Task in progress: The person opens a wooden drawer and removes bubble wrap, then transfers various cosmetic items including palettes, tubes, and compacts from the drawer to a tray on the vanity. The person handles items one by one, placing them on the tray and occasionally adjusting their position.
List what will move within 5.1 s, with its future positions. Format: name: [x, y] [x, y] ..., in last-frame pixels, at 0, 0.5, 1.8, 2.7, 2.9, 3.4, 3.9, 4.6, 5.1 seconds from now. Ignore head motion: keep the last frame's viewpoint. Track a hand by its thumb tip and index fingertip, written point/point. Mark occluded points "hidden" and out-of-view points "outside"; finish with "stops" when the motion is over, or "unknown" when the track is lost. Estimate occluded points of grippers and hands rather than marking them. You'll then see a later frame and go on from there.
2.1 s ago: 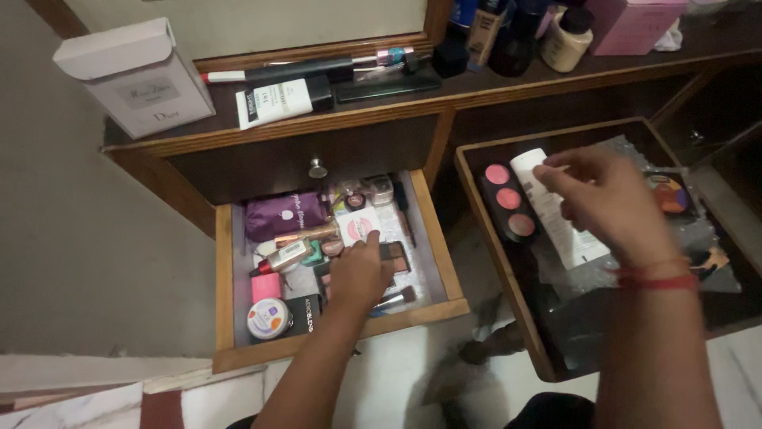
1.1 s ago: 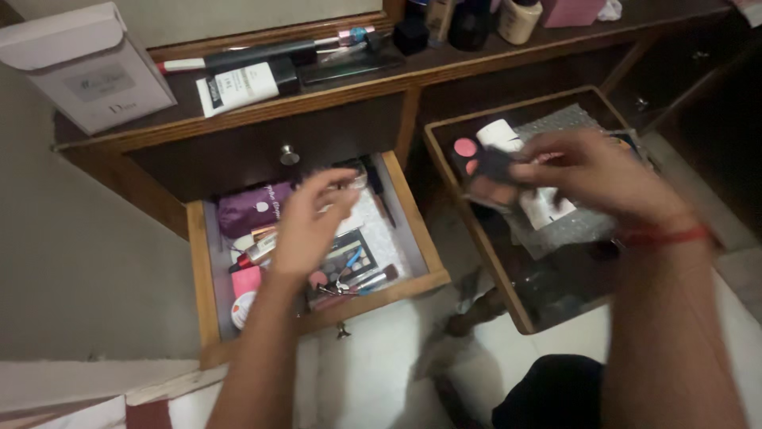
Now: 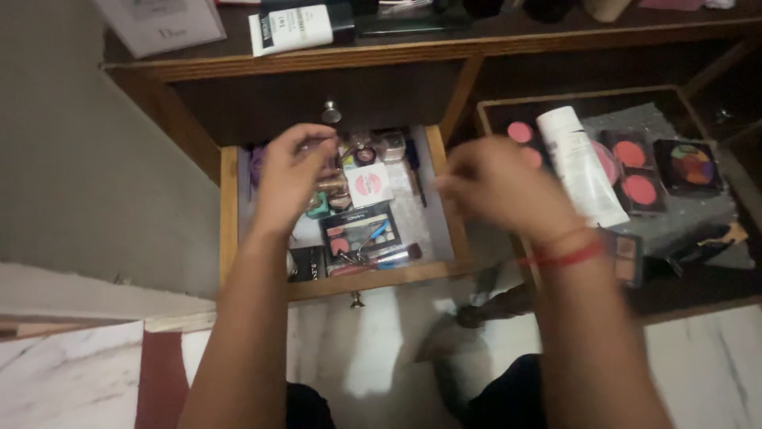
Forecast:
blue-handled eyelash curler: [367, 243] [350, 237] [508, 103] [593, 169] stops
black multi-shade eyeshadow palette: [361, 235] [361, 235] [361, 235] [361, 235] [361, 235] [351, 222] [472, 152] [743, 272] [684, 236]
left hand: [332, 142]/[334, 133] [309, 181]/[312, 172] [301, 146]/[311, 135] [298, 164]/[307, 157] [300, 175]/[307, 167] [300, 176]/[305, 169] [306, 158]/[315, 154] [313, 161]/[323, 156] [310, 162]/[322, 157]
right hand: [434, 184]/[447, 187] [373, 233]/[371, 217] [541, 106]/[553, 94] [540, 112]/[548, 105] [375, 190]/[394, 177] [369, 217]/[389, 189] [534, 131]/[525, 136] outside [734, 217]/[732, 223]

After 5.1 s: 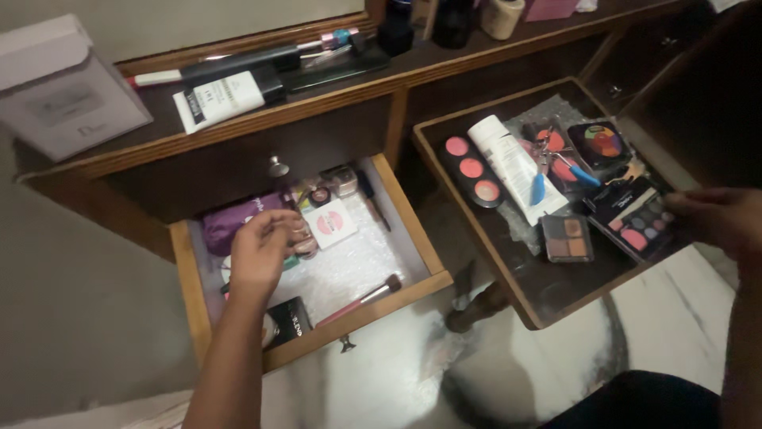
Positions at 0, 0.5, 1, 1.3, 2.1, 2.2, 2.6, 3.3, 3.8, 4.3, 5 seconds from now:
round white cream jar: [268, 330] [268, 330] [268, 330] [256, 330] [307, 297] [326, 267] [466, 145] [576, 186] [680, 153] [588, 281] [608, 256]
flat black box with white logo: [289, 321] [289, 321] [289, 321] [286, 321] [277, 321] [292, 286] [421, 146] [529, 198] [615, 147] [554, 259] [545, 279]
left hand: [285, 225]/[296, 217] [269, 221]/[280, 216] [249, 226]/[245, 242] [230, 238]/[231, 244] [218, 284]/[225, 275] [220, 283]/[226, 274] [268, 246]/[267, 242] [411, 213]/[409, 205] [402, 247]/[396, 218] [342, 315]/[324, 273] [499, 296]/[484, 285]
right hand: [676, 195]/[676, 201] [641, 127]/[634, 129] [256, 297]/[289, 288] [222, 349]/[254, 315] [273, 317]/[291, 282] [295, 282]/[310, 259] [447, 136]/[439, 144] [568, 170]/[554, 183] [703, 104]/[645, 107] [593, 251]/[577, 249] [619, 239]/[615, 251]

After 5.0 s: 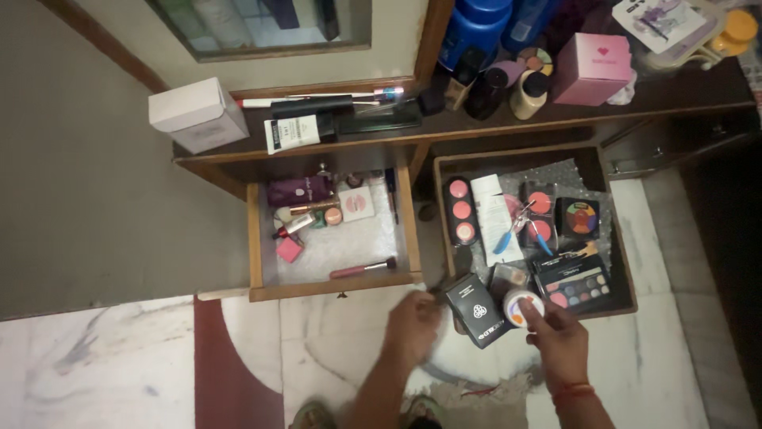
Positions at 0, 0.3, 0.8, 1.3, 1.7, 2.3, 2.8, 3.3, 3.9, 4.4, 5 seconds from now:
round white cream jar: [523, 309] [541, 303] [532, 304] [514, 299] stops
flat black box with white logo: [476, 310] [475, 311] [472, 309] [472, 309] [460, 308] [465, 304] stops
pink-handled makeup brush: [363, 268] [363, 268] [363, 268] [363, 268] [363, 268] [363, 268] [351, 284] [350, 278] [369, 249] [371, 247] [385, 267]
foundation bottle with red collar: [295, 224] [295, 224] [295, 224] [295, 224] [295, 224] [295, 224] [295, 224] [302, 230] [324, 253] [321, 249] [328, 250]
left hand: [436, 314]/[433, 303] [459, 325]/[450, 309] [412, 290]/[405, 279] [321, 276]/[327, 274] [269, 270]/[272, 262] [310, 267]/[311, 261] [312, 270]/[308, 260] [293, 241]/[293, 235] [311, 256]/[309, 253] [305, 244]/[311, 249] [311, 216]/[309, 245]
right hand: [524, 305]/[526, 308] [546, 302]/[547, 298] [539, 310]/[542, 312] [481, 290]/[492, 292] [452, 326]/[464, 293] [404, 300]/[410, 278] [350, 270]/[357, 264] [344, 276]/[345, 272] [343, 242]/[342, 233] [333, 245]/[326, 242] [346, 245]/[336, 261]

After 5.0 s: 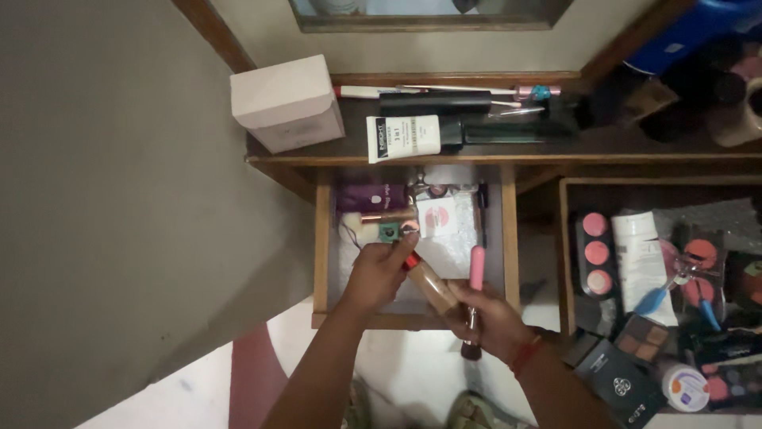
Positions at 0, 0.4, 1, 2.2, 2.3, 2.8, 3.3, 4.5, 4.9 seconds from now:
pink-handled makeup brush: [475, 298] [495, 284] [549, 351] [565, 348] [546, 343] [538, 335] [522, 325] [679, 335] outside
foundation bottle with red collar: [430, 282] [469, 286] [530, 336] [533, 315] [508, 313] [466, 305] [457, 280] [643, 314] outside
left hand: [415, 237]/[406, 273] [427, 245]/[429, 239] [388, 217]/[501, 222] [360, 210]/[490, 212] [400, 216]/[517, 242] [457, 252]/[501, 265] [439, 248]/[474, 262] [545, 260]/[553, 273] [597, 264]/[579, 277]
right hand: [455, 282]/[435, 297] [451, 297]/[454, 277] [488, 335]/[518, 292] [550, 302]/[516, 313] [527, 302]/[499, 314] [497, 316]/[488, 297] [466, 314]/[470, 300] [604, 324]/[613, 294] outside

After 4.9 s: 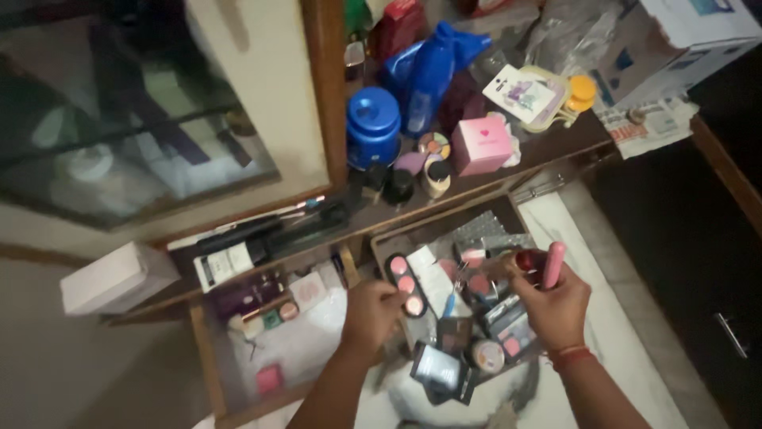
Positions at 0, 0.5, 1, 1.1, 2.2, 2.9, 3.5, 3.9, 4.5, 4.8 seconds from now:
pink-handled makeup brush: [551, 272] [504, 186] [491, 163] [491, 164] [492, 158] [533, 191] [507, 268] [506, 274] stops
foundation bottle with red collar: [523, 262] [484, 185] [471, 165] [467, 157] [475, 146] [473, 154] [473, 154] [473, 154] [473, 154] hidden
left hand: [405, 294]/[401, 306] [389, 254]/[384, 254] [376, 240]/[377, 240] [375, 236]/[374, 235] [368, 236]/[366, 238] [359, 245]/[358, 248] [342, 305]/[340, 306] [297, 348]/[298, 349] [265, 393]/[262, 387] [256, 396]/[256, 386]
right hand: [511, 271]/[519, 262] [473, 191]/[485, 180] [459, 172]/[476, 160] [460, 172]/[476, 160] [465, 170]/[476, 164] [512, 180]/[505, 185] [508, 280]/[517, 267] [474, 325]/[476, 309] [334, 371]/[335, 361] [274, 384]/[296, 368]

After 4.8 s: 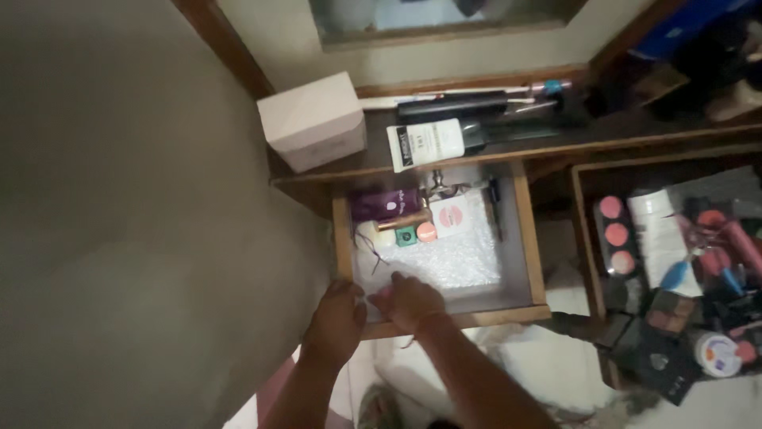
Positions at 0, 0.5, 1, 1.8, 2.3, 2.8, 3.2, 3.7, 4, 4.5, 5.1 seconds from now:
small pink box: [382, 297] [394, 300] hidden hidden hidden [382, 320] [379, 315] [394, 311] [440, 278] [534, 279] [649, 285]
small dark bottle with shiny round cap: [426, 231] [426, 231] [425, 239] [402, 302] [391, 295] [385, 282] [377, 279] [378, 276] [398, 255] [497, 226] [626, 219]
small green bottle: [406, 236] [406, 236] [406, 236] [402, 247] [408, 283] [392, 272] [379, 264] [377, 258] [418, 251] [506, 235] [672, 206]
concealer tube with rose-gold cap: [402, 222] [402, 222] [402, 222] [402, 222] [402, 222] [396, 232] [430, 237] [518, 258] [636, 292] [598, 341] [658, 343]
left hand: [358, 306]/[359, 295] [413, 306]/[400, 289] [400, 303]/[391, 297] [406, 317]/[397, 293] [399, 317]/[401, 288] [397, 302]/[387, 299] [392, 295]/[385, 281] [402, 283]/[385, 270] [431, 237]/[424, 242] [543, 231]/[529, 225] [684, 236]/[653, 224]
right hand: [373, 299]/[397, 290] [408, 287]/[402, 293] [427, 264]/[423, 246] [416, 265]/[402, 237] [398, 308]/[395, 283] [406, 246]/[400, 231] [421, 238]/[418, 239] [525, 254]/[524, 247] [674, 308]/[717, 298] [652, 347]/[644, 338] [703, 358]/[718, 352]

